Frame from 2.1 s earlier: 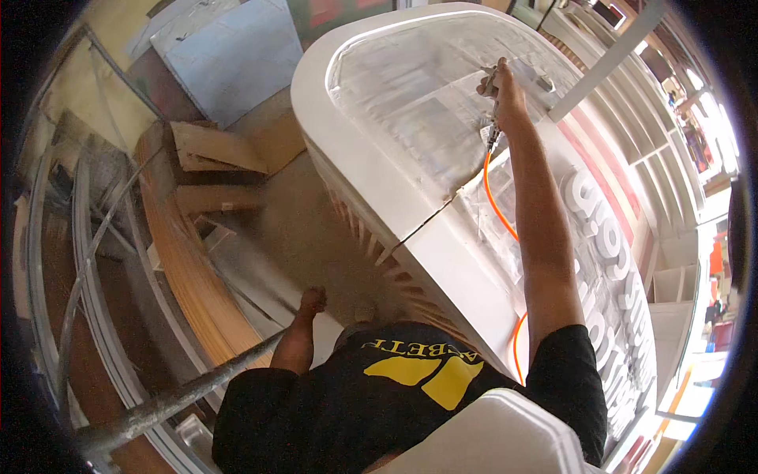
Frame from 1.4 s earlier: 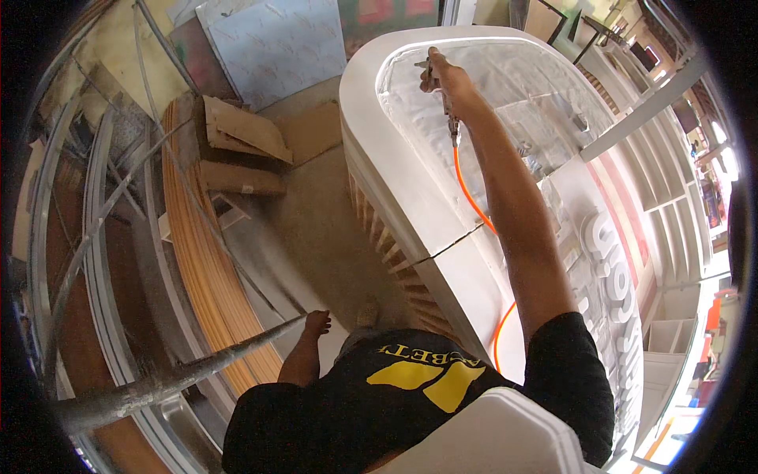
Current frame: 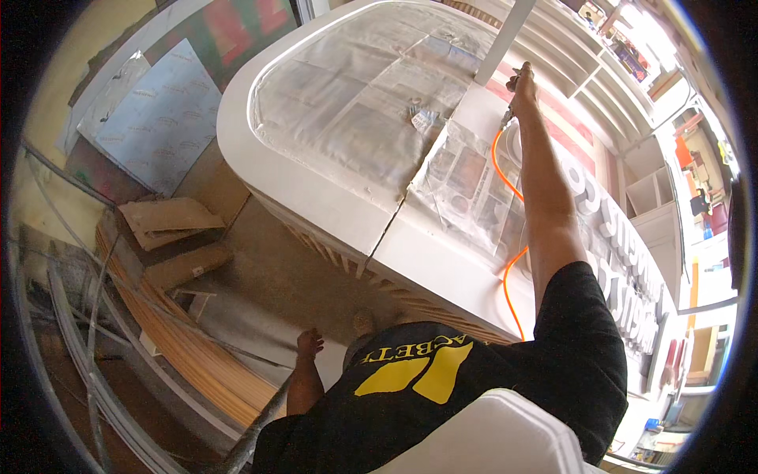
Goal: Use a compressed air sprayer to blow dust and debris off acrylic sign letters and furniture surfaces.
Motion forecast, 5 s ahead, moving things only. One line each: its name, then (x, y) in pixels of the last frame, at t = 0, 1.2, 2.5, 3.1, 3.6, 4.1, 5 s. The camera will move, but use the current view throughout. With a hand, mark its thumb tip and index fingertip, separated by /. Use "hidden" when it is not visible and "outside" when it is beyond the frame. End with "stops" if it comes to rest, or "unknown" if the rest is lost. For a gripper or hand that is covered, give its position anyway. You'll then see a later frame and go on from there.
metal air spray gun: (516, 83) (415, 120) (505, 147) (462, 140) (357, 147) (331, 296) (366, 293)
orange coiled air hose: (515, 193) (478, 227) (516, 260) (505, 269) (446, 258) (492, 294) (507, 328)
left hand: (314, 327)/(316, 328) (323, 326)/(326, 332) (320, 336)/(320, 339) (326, 324)/(329, 327) (324, 332)/(326, 335) (316, 323)/(322, 326) (327, 294)/(325, 290)
right hand: (527, 62)/(511, 69) (414, 118)/(406, 125) (511, 120)/(499, 136) (464, 121)/(455, 138) (353, 125)/(353, 152) (326, 305)/(327, 297) (363, 299)/(365, 281)

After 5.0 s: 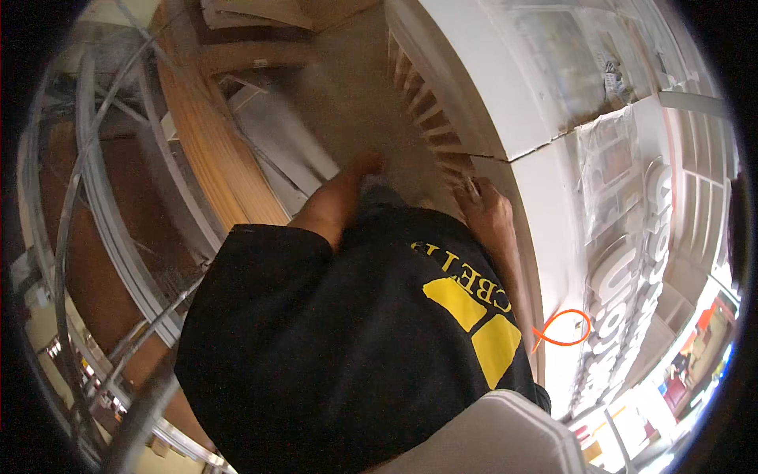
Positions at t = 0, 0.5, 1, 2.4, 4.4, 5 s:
metal air spray gun: (469, 188) (422, 123) (485, 300) (482, 362) (513, 416) (529, 425)
orange coiled air hose: (564, 327) (502, 354) (465, 366) (443, 342) (481, 392) (488, 404)
left hand: (396, 149)/(395, 143) (375, 52)/(374, 46) (387, 58)/(394, 48) (482, 133)/(474, 117) (472, 273)/(478, 262) (405, 193)/(407, 186)
right hand: (463, 193)/(474, 175) (410, 131)/(423, 115) (484, 292)/(490, 288) (489, 366)/(488, 358) (514, 420)/(519, 412) (537, 429)/(536, 419)

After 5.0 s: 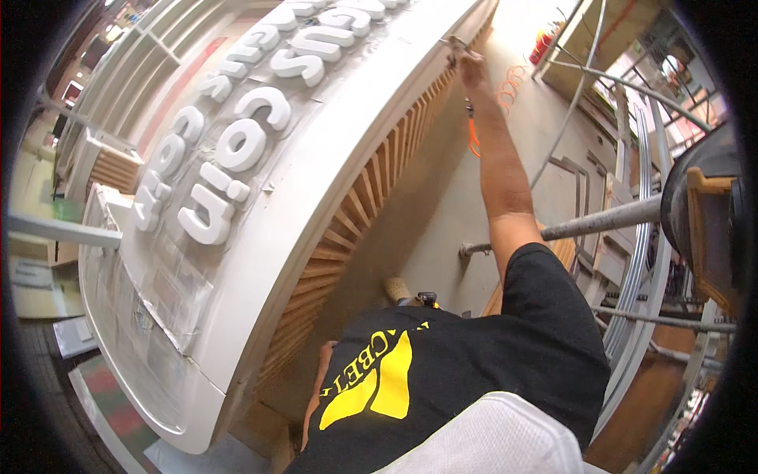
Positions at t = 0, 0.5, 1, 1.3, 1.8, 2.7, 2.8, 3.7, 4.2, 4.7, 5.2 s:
metal air spray gun: (458, 51) (441, 21) (325, 44) (234, 117) (127, 316) (89, 316) (86, 307) (150, 117) (188, 94) (200, 96) hidden
orange coiled air hose: (475, 140) (467, 107) (388, 107) (429, 150) (401, 214) (232, 307) (246, 286) (298, 65) (312, 65) (313, 80) (269, 108)
left hand: (342, 344)/(338, 342) (338, 342)/(337, 343) (342, 347)/(341, 349) (341, 343)/(342, 344) (333, 337)/(330, 332) (121, 315)/(138, 314) (115, 306)/(130, 305) (158, 112)/(166, 119) (201, 100)/(203, 108) (214, 109)/(215, 114) (133, 368)/(131, 356)
right hand: (452, 35)/(445, 47) (434, 5)/(438, 15) (318, 32)/(330, 53) (211, 127)/(231, 129) (115, 326)/(140, 330) (320, 273)/(325, 259) (371, 225)/(379, 219) (449, 87)/(464, 105) (451, 126)/(465, 142) (445, 104)/(454, 106) (320, 95)/(328, 89)

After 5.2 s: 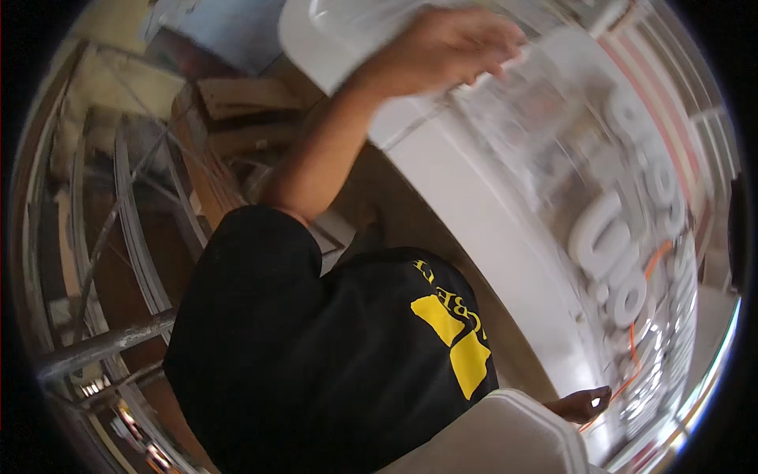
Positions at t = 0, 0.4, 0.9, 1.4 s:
left hand: (498, 54)/(506, 45) (231, 98)/(238, 99) (287, 187)/(287, 199) (223, 132)/(219, 144)
right hand: (607, 388)/(607, 389) (553, 137)/(563, 139) outside (258, 5)/(261, 2)

